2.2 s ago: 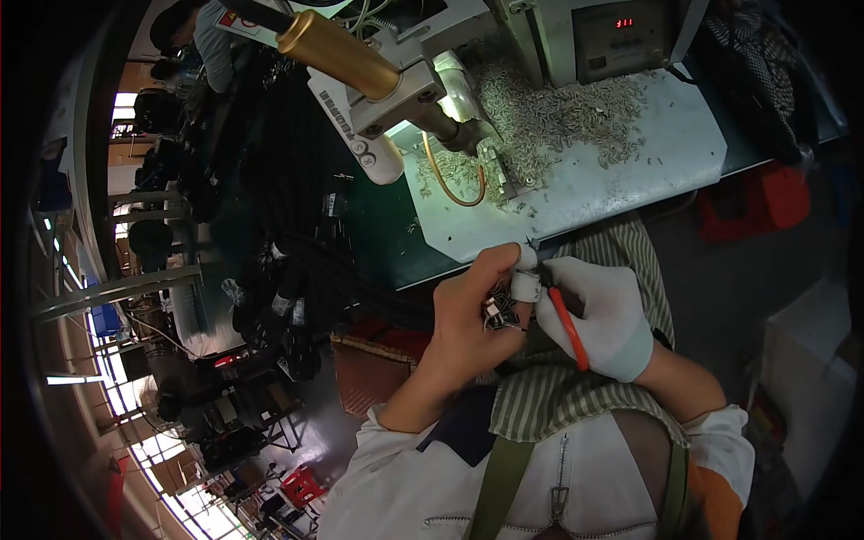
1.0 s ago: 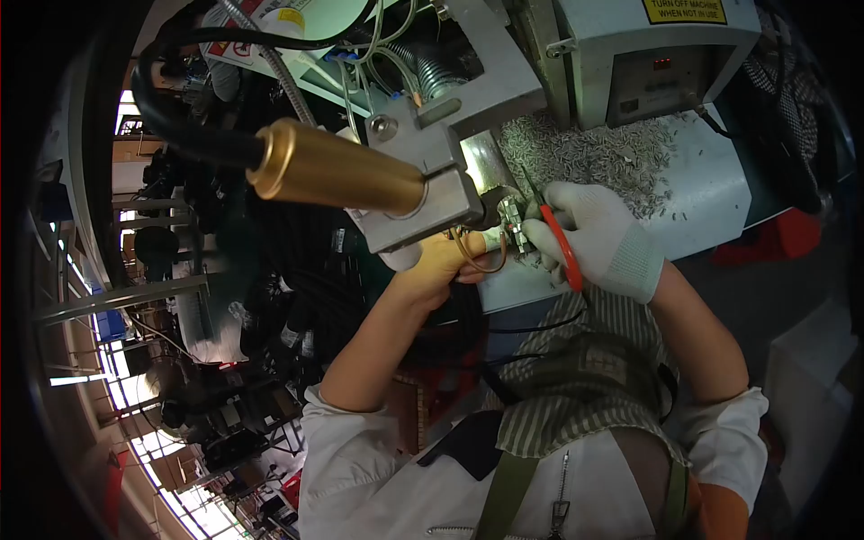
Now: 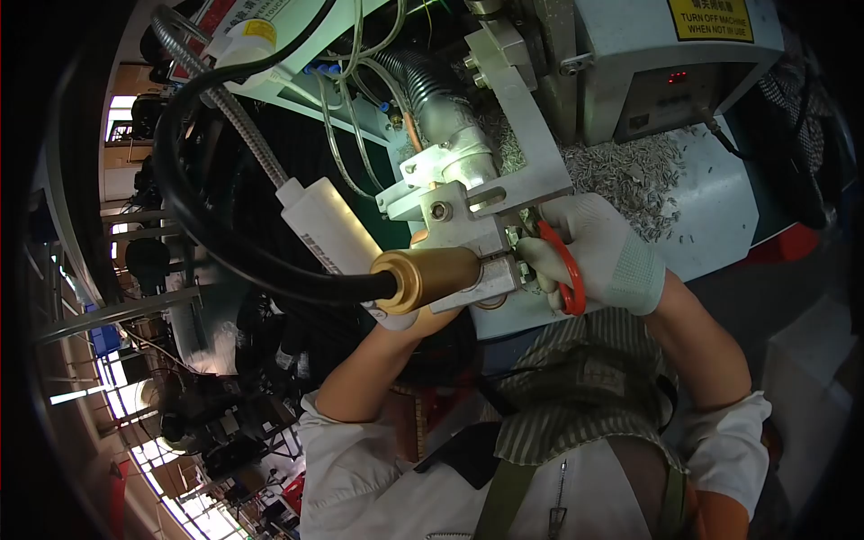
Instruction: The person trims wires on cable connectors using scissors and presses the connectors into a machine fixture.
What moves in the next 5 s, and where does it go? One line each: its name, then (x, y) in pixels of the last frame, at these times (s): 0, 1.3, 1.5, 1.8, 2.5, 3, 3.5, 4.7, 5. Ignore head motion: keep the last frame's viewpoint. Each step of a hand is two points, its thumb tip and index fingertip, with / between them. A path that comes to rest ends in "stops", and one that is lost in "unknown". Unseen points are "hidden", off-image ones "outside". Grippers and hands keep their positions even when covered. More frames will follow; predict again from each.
red-handled scissors: (556, 251) (546, 418) (532, 406) (606, 408) (579, 408) (578, 424) (567, 404) (558, 253) (557, 249)
bundle of black cables with metal connectors: hidden (436, 376) (443, 375) (511, 422) (512, 399) (508, 392) (491, 358) hidden hidden
left hand: (485, 283)/(484, 235) (459, 371)/(486, 346) (470, 371)/(480, 339) (532, 415)/(542, 396) (545, 396)/(529, 374) (551, 397)/(528, 362) (528, 371)/(523, 348) (500, 271)/(490, 259) (509, 268)/(495, 255)
right hand: (522, 253)/(539, 265) (530, 415)/(535, 385) (506, 408)/(520, 389) (576, 403)/(591, 388) (589, 395)/(589, 368) (562, 423)/(566, 405) (547, 406)/(555, 401) (527, 255)/(540, 264) (526, 256)/(543, 265)

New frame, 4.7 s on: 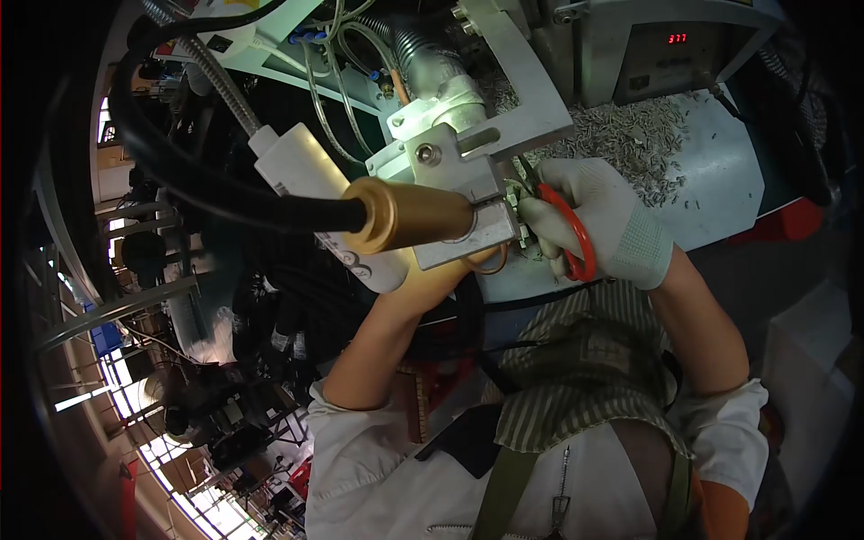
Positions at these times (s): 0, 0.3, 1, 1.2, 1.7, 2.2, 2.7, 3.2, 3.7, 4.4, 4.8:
red-handled scissors: (559, 213) (558, 209) (559, 211) (560, 212) (559, 210) (561, 209) (563, 225) (561, 371) (650, 378) (572, 415) (565, 394)
bundle of black cables with metal connectors: hidden hidden (444, 225) (447, 230) (446, 232) (444, 233) (443, 234) (505, 352) (539, 409) (504, 423) (483, 385)
left hand: (497, 236)/(487, 224) (507, 232)/(492, 219) (504, 223)/(490, 212) (508, 225)/(493, 205) (506, 231)/(495, 211) (494, 230)/(492, 204) (480, 234)/(488, 242) (525, 372)/(536, 326) (562, 395)/(574, 375) (535, 396)/(514, 377) (534, 375)/(511, 343)
right hand: (526, 215)/(540, 227) (525, 216)/(543, 228) (528, 217)/(542, 228) (528, 217)/(545, 233) (529, 214)/(546, 230) (528, 216)/(548, 232) (531, 234)/(551, 244) (548, 371)/(562, 343) (609, 389)/(610, 403) (552, 411)/(560, 393) (555, 378)/(560, 351)

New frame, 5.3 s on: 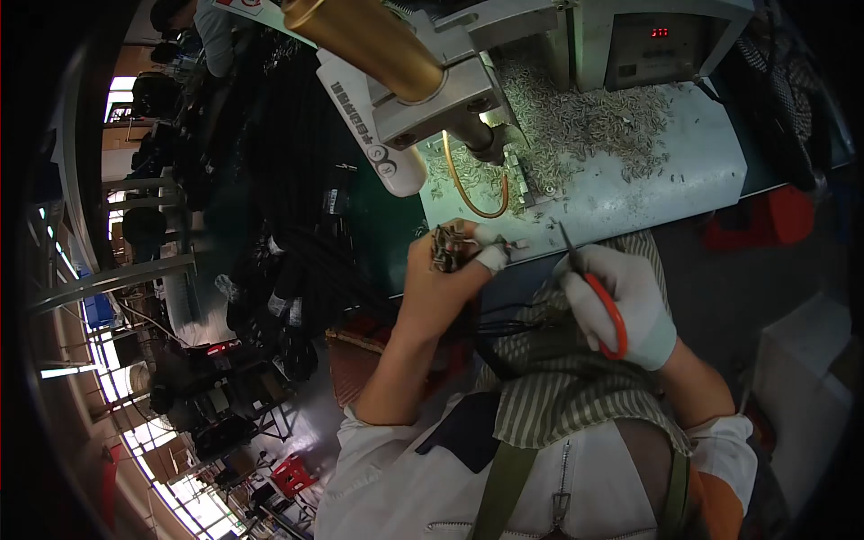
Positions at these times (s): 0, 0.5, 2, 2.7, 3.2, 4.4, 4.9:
red-handled scissors: (595, 288) (554, 163) (552, 169) (625, 299) (579, 310) (584, 336) (570, 315)
bundle of black cables with metal connectors: (451, 248) (459, 238) (448, 182) (453, 262) (518, 308) (493, 298) (499, 281)
left hand: (492, 255)/(486, 243) (497, 178)/(481, 188) (481, 186)/(479, 188) (482, 255)/(487, 248) (532, 324)/(532, 284) (546, 300)/(520, 267) (542, 288)/(521, 256)
right hand: (566, 281)/(575, 301) (528, 162)/(546, 181) (523, 176)/(535, 184) (616, 283)/(633, 273) (549, 305)/(563, 280) (570, 330)/(572, 305) (562, 298)/(565, 268)

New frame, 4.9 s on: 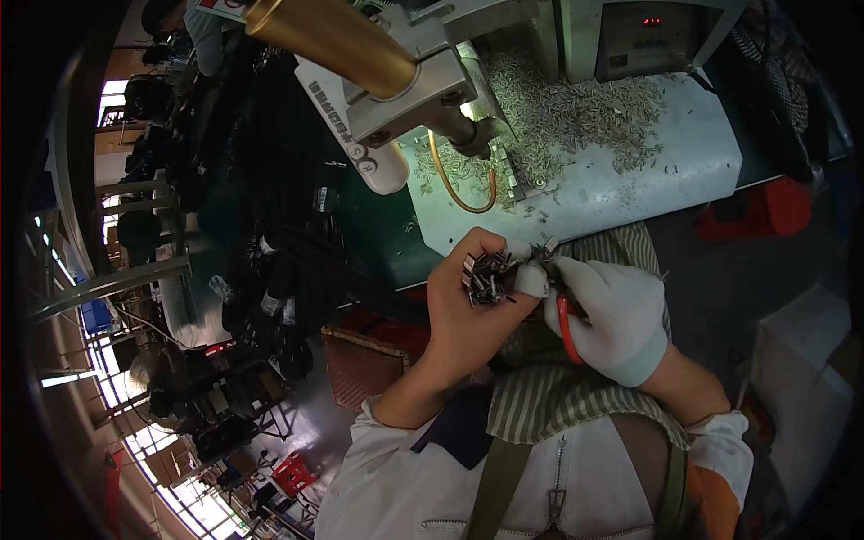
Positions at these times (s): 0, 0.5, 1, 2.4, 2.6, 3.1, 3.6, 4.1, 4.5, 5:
red-handled scissors: (562, 310) (592, 219) (544, 158) (585, 297) (502, 303) (632, 297) (623, 296) (584, 311) (571, 331) (555, 325)
bundle of black cables with metal connectors: (489, 277) (431, 200) (451, 246) (416, 243) (432, 257) (519, 278) (544, 352) (473, 330) (485, 327) (480, 303)
left hand: (533, 284)/(510, 251) (472, 197)/(468, 200) (483, 174)/(476, 172) (438, 229)/(463, 227) (447, 247)/(467, 238) (538, 318)/(561, 270) (563, 336)/(581, 305) (522, 326)/(507, 282) (538, 306)/(512, 274) (529, 301)/(504, 266)
right hand: (554, 293)/(556, 263) (563, 208)/(578, 236) (515, 159)/(535, 175) (565, 284)/(574, 247) (487, 293)/(496, 266) (602, 288)/(611, 268) (594, 297)/(606, 326) (550, 318)/(555, 286) (566, 319)/(560, 282) (544, 310)/(547, 277)

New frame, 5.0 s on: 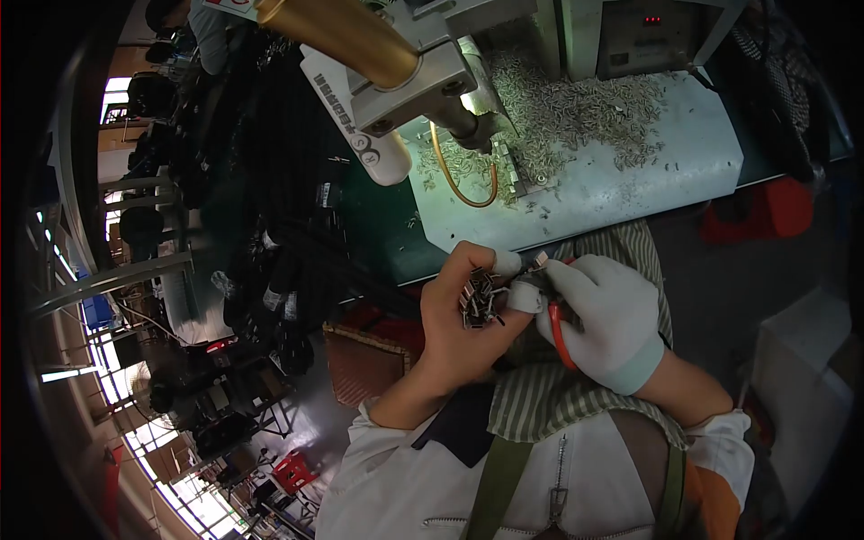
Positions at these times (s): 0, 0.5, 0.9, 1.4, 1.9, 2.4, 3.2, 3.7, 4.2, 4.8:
red-handled scissors: (555, 319) (592, 229) (544, 153) (545, 150) (544, 152) (605, 253) (603, 274) (566, 320) (557, 319) (565, 329)
bundle of black cables with metal connectors: (481, 297) (437, 200) (456, 235) (456, 248) (454, 246) (483, 259) (506, 302) (486, 306) (476, 306) (482, 311)
left hand: (530, 295)/(505, 260) (476, 200)/(474, 202) (485, 168)/(478, 166) (484, 182)/(487, 172) (488, 171)/(490, 165) (509, 274)/(519, 256) (531, 309)/(527, 254) (533, 295)/(501, 258) (518, 299)/(500, 266) (531, 303)/(507, 270)
right hand: (545, 304)/(548, 271) (559, 220)/(576, 246) (517, 153)/(535, 170) (516, 151)/(533, 168) (514, 153)/(529, 168) (579, 252)/(592, 225) (572, 294)/(582, 297) (560, 310)/(561, 289) (544, 318)/(550, 295) (566, 319)/(565, 286)

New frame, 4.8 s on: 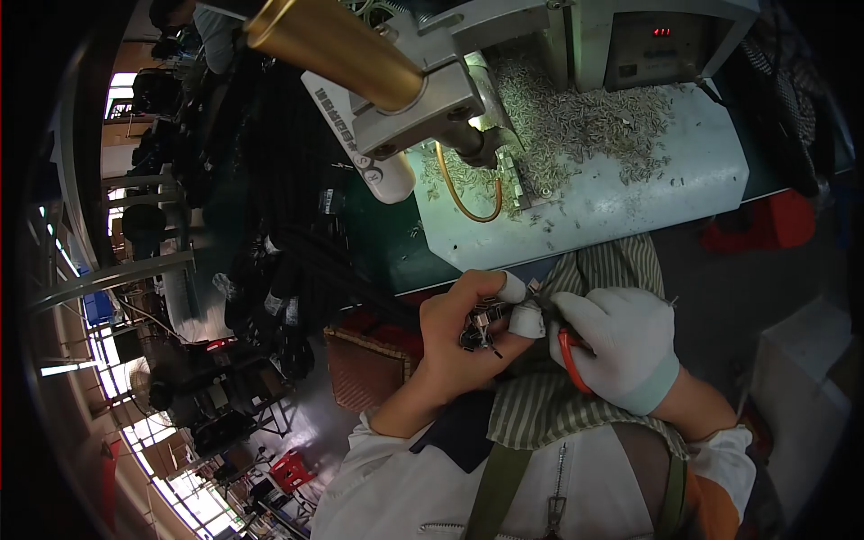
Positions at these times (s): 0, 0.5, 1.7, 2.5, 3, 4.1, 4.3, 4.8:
red-handled scissors: (566, 346) (573, 345) (597, 249) (550, 166) (549, 167) (580, 312) (560, 328) (565, 328)
bundle of black cables with metal connectors: (483, 327) (475, 306) (437, 223) (455, 265) (454, 258) (478, 301) (481, 299) (476, 308)
left hand: (532, 319)/(509, 286) (526, 303)/(499, 269) (477, 224)/(473, 217) (469, 193)/(469, 190) (490, 179)/(487, 174) (524, 305)/(502, 270) stops
right hand: (566, 335)/(567, 303) (552, 343)/(561, 337) (567, 238)/(583, 251) (521, 166)/(542, 184) (520, 173)/(535, 183) (572, 283)/(575, 249) (561, 316)/(559, 286) (543, 329)/(551, 320)

